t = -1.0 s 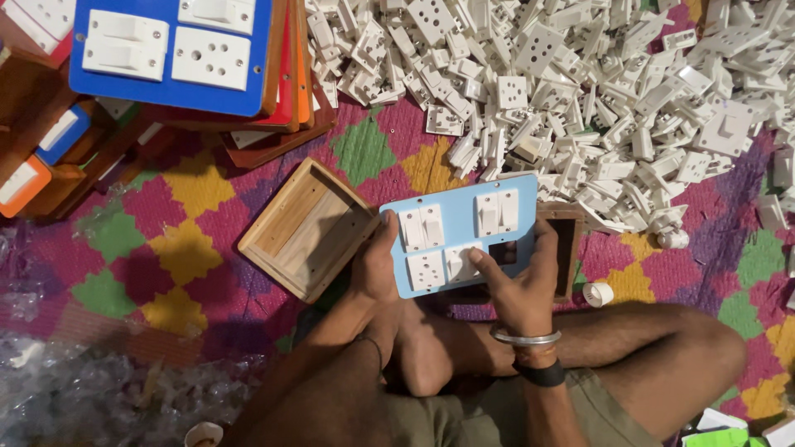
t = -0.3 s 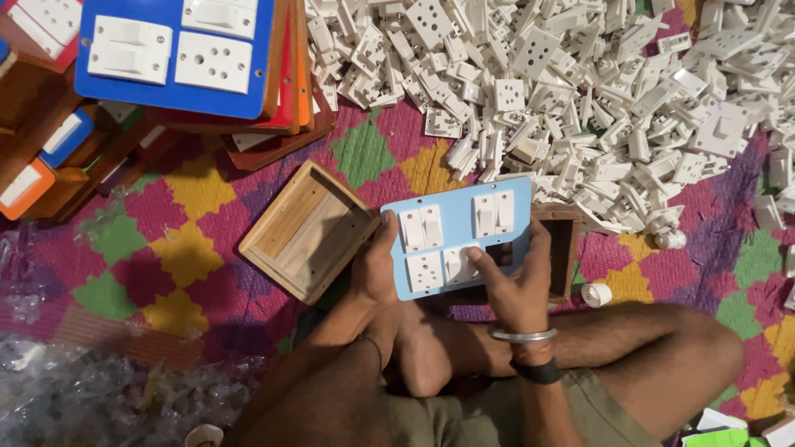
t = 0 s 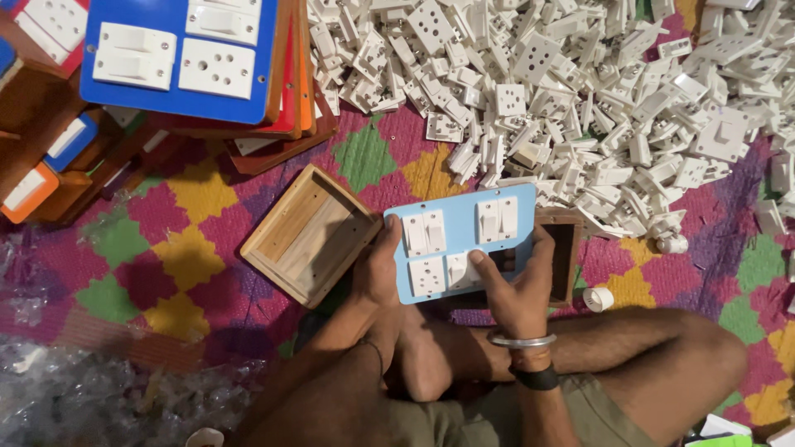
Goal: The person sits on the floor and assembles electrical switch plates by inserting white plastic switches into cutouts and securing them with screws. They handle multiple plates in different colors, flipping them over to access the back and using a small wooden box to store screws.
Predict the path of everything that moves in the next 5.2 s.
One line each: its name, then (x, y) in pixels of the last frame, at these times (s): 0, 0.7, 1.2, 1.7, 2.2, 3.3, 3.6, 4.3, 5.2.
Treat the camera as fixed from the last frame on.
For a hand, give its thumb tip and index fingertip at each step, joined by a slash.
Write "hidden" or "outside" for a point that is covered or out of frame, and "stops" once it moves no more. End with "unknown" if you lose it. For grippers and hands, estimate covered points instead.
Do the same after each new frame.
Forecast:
light blue switch plate with cream back: (462, 243) (442, 224) (452, 227) (458, 229) (461, 233) (465, 246) (414, 213) (418, 212) (446, 225)
left hand: (391, 218)/(426, 215) (369, 204)/(417, 193) (382, 209)/(426, 199) (391, 212)/(429, 205) (387, 211)/(430, 203) (419, 303)/(454, 234) (334, 239)/(379, 207) (349, 233)/(387, 204) (393, 265)/(431, 232)
right hand: (475, 253)/(522, 222) (525, 271)/(526, 268) (492, 271)/(494, 258) (465, 254)/(466, 245) (496, 243)/(514, 241) (528, 194)/(522, 180) (531, 230)/(537, 214) (464, 281)/(456, 265) (466, 236)/(458, 232)

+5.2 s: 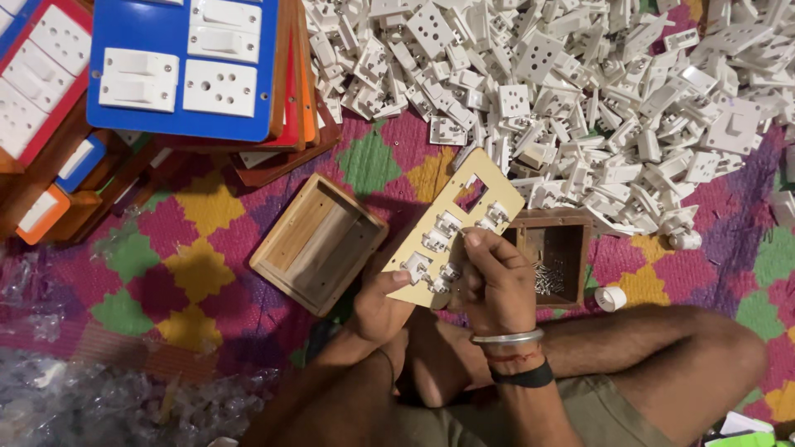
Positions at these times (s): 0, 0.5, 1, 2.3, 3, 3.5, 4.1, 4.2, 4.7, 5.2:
light blue switch plate with cream back: (453, 228) (452, 229) (451, 230) (452, 235) (447, 233) (444, 232) (443, 230) (434, 226) (417, 221) (431, 214)
left hand: (402, 271)/(438, 236) (401, 272)/(438, 231) (402, 275)/(436, 235) (393, 270)/(431, 241) (384, 263)/(423, 236) (382, 258)/(419, 231) (375, 252)/(411, 229) (361, 245)/(395, 224) (352, 241)/(384, 214) (360, 245)/(392, 222)
right hand: (474, 239)/(466, 235) (467, 239)/(471, 236) (469, 236)/(468, 233) (463, 242)/(469, 236) (447, 260)/(460, 243) (432, 268)/(453, 247) (450, 260)/(468, 253) (476, 259)/(486, 258) (471, 282)/(472, 279) (488, 253)/(484, 254)

